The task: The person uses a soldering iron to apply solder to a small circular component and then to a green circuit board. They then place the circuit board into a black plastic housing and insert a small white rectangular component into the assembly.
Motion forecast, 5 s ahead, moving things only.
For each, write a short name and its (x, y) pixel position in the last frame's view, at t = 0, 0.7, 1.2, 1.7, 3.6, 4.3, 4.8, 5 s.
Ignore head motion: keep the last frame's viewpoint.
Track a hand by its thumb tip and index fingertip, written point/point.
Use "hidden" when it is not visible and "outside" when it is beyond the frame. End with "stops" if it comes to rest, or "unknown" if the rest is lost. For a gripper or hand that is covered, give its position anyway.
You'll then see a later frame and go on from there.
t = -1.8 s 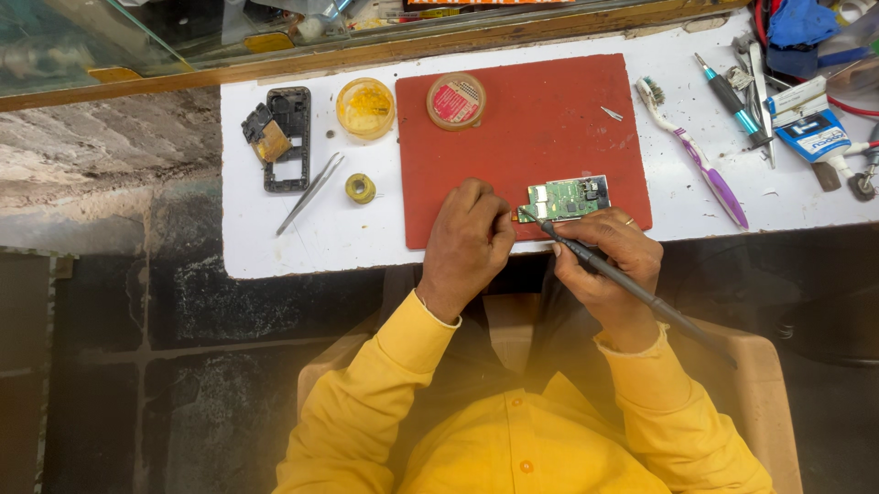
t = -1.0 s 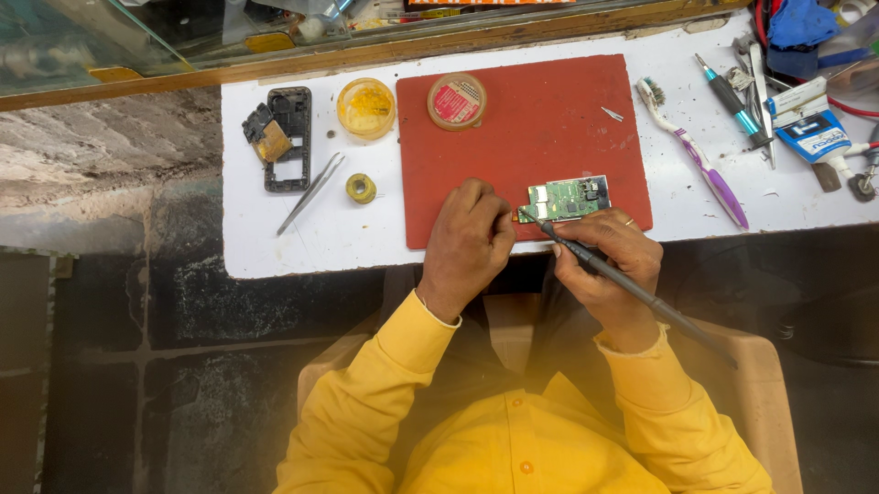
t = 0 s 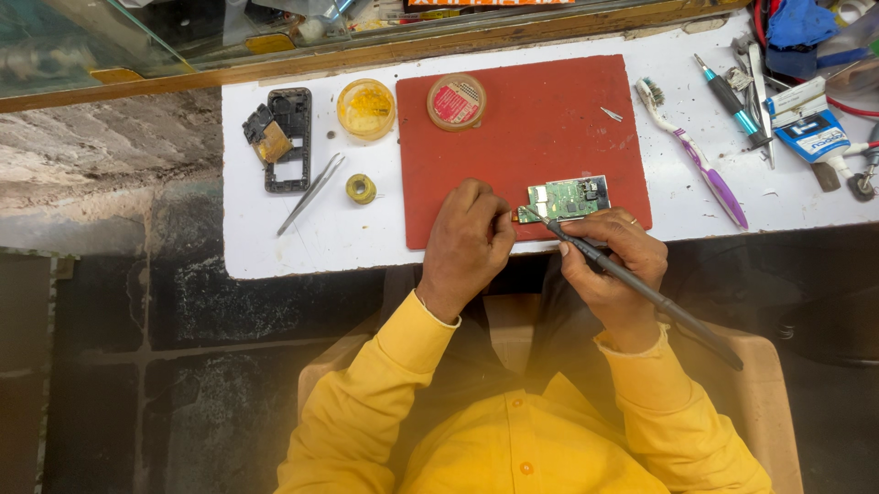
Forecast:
soldering iron: (628, 279) (774, 296) hidden hidden hidden hidden hidden hidden
green circuit board with screen: (567, 199) (567, 199) (567, 199) (567, 199) (567, 199) (564, 211) (578, 204) (595, 211)
black and gold cover piece: (266, 134) (266, 134) (266, 134) (266, 134) (266, 134) (257, 129) (238, 139) (294, 154)
left hand: (504, 217)/(502, 212) (504, 210)/(500, 199) (492, 207)/(488, 190) (469, 207)/(465, 189) (467, 200)/(466, 187) (277, 134)/(237, 137) (256, 147)/(211, 123) (320, 176)/(272, 141)
right hand: (563, 242)/(569, 223) (734, 270)/(730, 247) unknown

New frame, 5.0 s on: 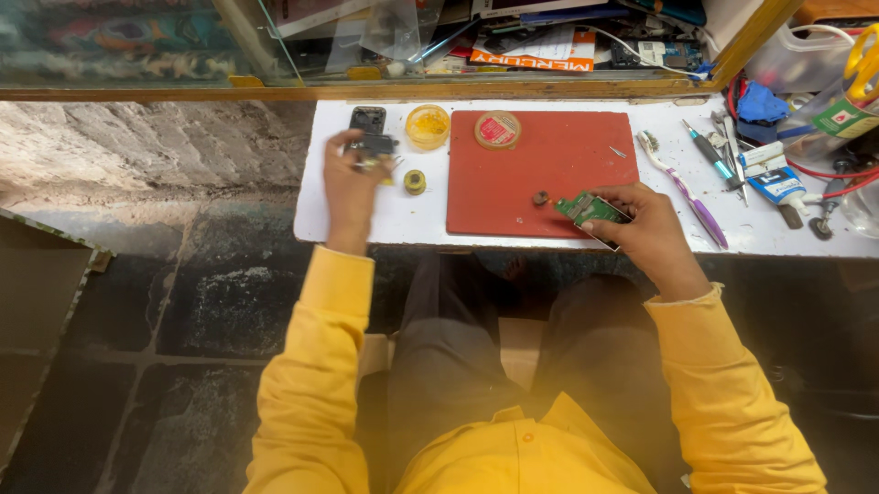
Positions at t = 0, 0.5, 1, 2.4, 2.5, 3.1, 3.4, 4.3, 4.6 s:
green circuit board with screen: (595, 215) (655, 257) (673, 356) (573, 293) (573, 296) (569, 301) (558, 300) (587, 194) (587, 194)
black plastic phone housing: (365, 130) (365, 130) (372, 136) (533, 300) (529, 303) (525, 305) (525, 315) (527, 309) hidden
black and gold cover piece: (374, 151) (503, 188) stops
left hand: (392, 166)/(363, 136) (521, 195)/(498, 169) (394, 138)/(355, 132) (536, 287)/(542, 282) (531, 289)/(539, 280) (522, 285)/(532, 273) (531, 287)/(540, 279) (527, 287)/(536, 281) (519, 280)/(536, 269)
right hand: (586, 229)/(590, 194) (663, 259)/(657, 234) (682, 352)/(671, 326) (577, 282)/(550, 262) (576, 286)/(551, 266) (576, 301)/(557, 276) (562, 294)/(543, 273) (454, 157)/(455, 139) (369, 152)/(366, 148)

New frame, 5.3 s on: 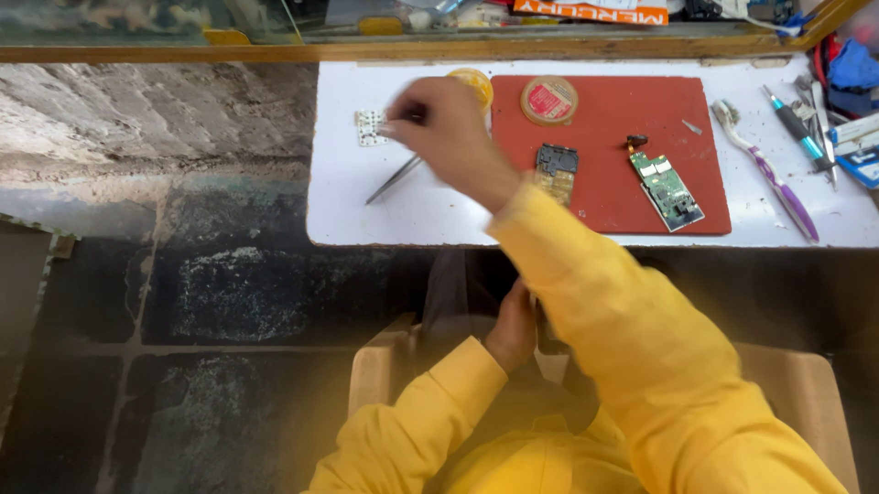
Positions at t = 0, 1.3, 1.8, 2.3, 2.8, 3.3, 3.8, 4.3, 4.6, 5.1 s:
green circuit board with screen: (666, 191) (666, 191) (666, 191) (666, 191) (655, 182) (653, 190) (668, 275) (605, 305) (604, 316) (602, 317)
left hand: (533, 268)/(564, 259) (536, 269)/(571, 277) (530, 270)/(569, 272) (538, 271)/(564, 278) (542, 272)/(566, 274) (543, 270)/(564, 271) (542, 269)/(570, 271) (539, 273)/(569, 273) (534, 270)/(562, 269) (532, 268)/(557, 268)
right hand: (389, 131)/(397, 127) (562, 280)/(566, 265) (561, 296)/(562, 271) (612, 294)/(615, 277) (636, 196)/(663, 163) (635, 203)/(661, 160) (655, 268)/(643, 235) (594, 320)/(586, 278) (595, 333)/(588, 287) (592, 336)/(586, 286)

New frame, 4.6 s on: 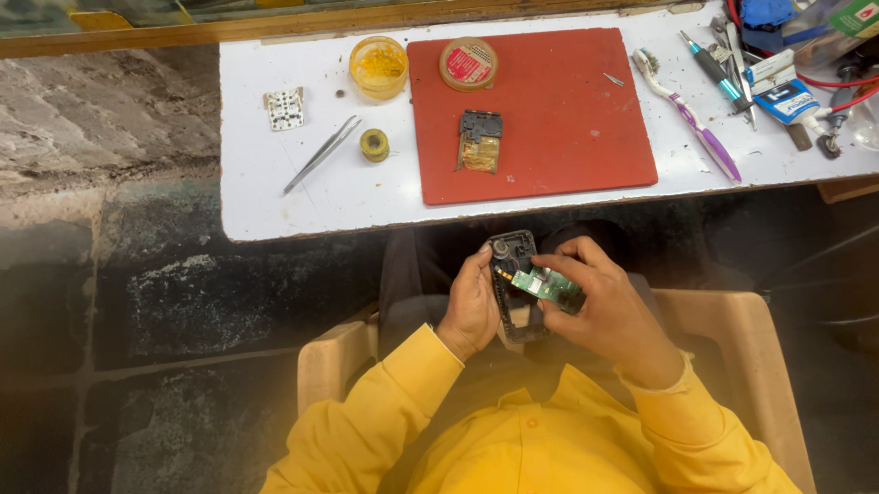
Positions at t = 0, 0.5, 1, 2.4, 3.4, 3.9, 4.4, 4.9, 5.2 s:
green circuit board with screen: (548, 287) (547, 288) (543, 287) (529, 287) (522, 288) (524, 287) (541, 273) (527, 290) (520, 302)
black plastic phone housing: (518, 285) (514, 283) (514, 283) (506, 273) (504, 268) (504, 268) (505, 272) (500, 265) (500, 266)
left hand: (485, 247)/(513, 244) (483, 245)/(509, 243) (500, 251)/(517, 246) (488, 242)/(503, 231) (480, 238)/(494, 226) (478, 236)/(492, 222) (479, 238)/(492, 223) stops
right hand: (544, 305)/(534, 258) (542, 308)/(533, 258) (540, 306)/(532, 258) (510, 298)/(529, 258) (510, 312)/(538, 269) (524, 306)/(541, 268) (551, 292)/(547, 265) (526, 309)/(518, 285) (516, 316)/(518, 281)

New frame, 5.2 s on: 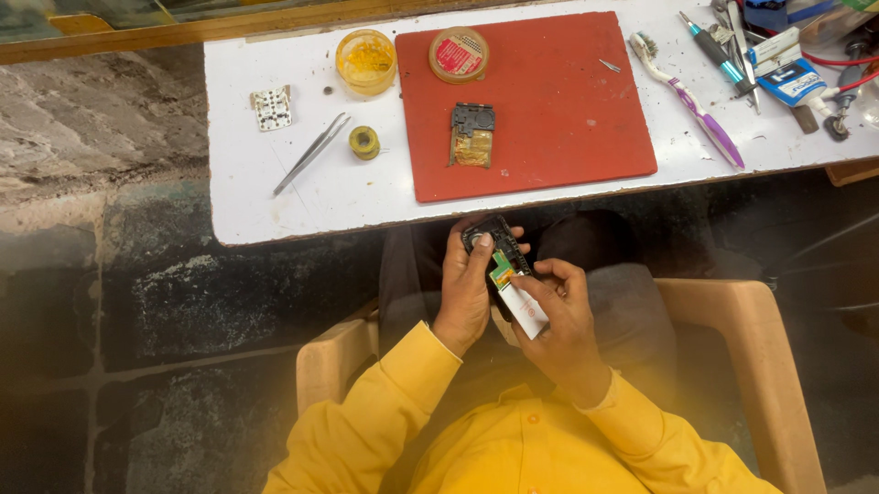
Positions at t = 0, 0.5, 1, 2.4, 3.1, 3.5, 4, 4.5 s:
green circuit board with screen: (519, 298) (519, 297) (520, 292) (512, 289) (510, 276) (515, 283) (515, 293) (509, 301)
black plastic phone housing: (499, 261) (500, 261) (497, 262) (513, 284) (513, 284) (516, 286) (503, 267) (499, 267)
left hand: (485, 234)/(491, 223) (484, 234)/(491, 219) (487, 234)/(490, 222) (506, 244)/(516, 230) (492, 239)/(510, 223) (494, 243)/(516, 231) (473, 231)/(492, 219) (470, 233)/(489, 221)
right hand: (516, 311)/(516, 276) (498, 320)/(518, 276) (511, 310)/(521, 276) (524, 259)/(523, 235) (499, 303)/(517, 237) (499, 304)/(508, 238) (538, 321)/(534, 308) (521, 339)/(513, 314)

